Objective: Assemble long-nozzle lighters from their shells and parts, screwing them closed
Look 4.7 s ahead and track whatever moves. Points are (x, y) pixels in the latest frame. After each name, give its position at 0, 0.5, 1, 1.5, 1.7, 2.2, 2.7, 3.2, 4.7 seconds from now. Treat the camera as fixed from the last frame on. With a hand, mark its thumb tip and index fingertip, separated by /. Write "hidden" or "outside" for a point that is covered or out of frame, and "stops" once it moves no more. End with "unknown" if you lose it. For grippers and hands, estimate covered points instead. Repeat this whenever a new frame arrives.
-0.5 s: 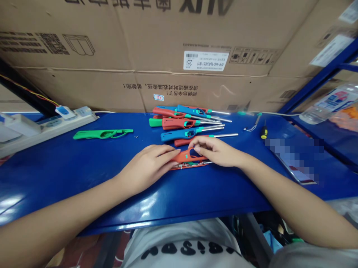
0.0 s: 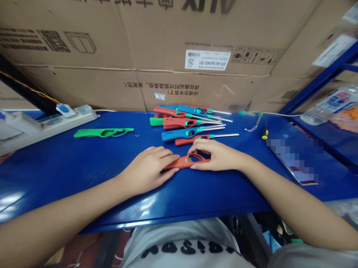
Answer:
orange lighter shell half: (181, 161) (182, 161) (181, 161) (180, 158) (181, 155) (182, 157) (180, 160) (182, 153) (182, 155)
orange long-nozzle lighter body: (183, 165) (184, 165) (183, 165) (183, 160) (184, 156) (185, 160) (182, 160) (184, 153) (184, 156)
left hand: (178, 168)/(180, 160) (177, 168)/(180, 161) (172, 170)/(177, 159) (178, 166)/(178, 163) (177, 162)/(172, 162) (179, 166)/(179, 151) (180, 169)/(179, 164) (177, 163)/(172, 157) (179, 164)/(172, 162)
right hand: (193, 168)/(189, 158) (192, 168)/(188, 158) (194, 168)/(187, 157) (191, 161)/(189, 160) (197, 159)/(198, 157) (196, 156)/(206, 161) (195, 158)/(191, 158) (217, 142)/(211, 131) (205, 153)/(205, 154)

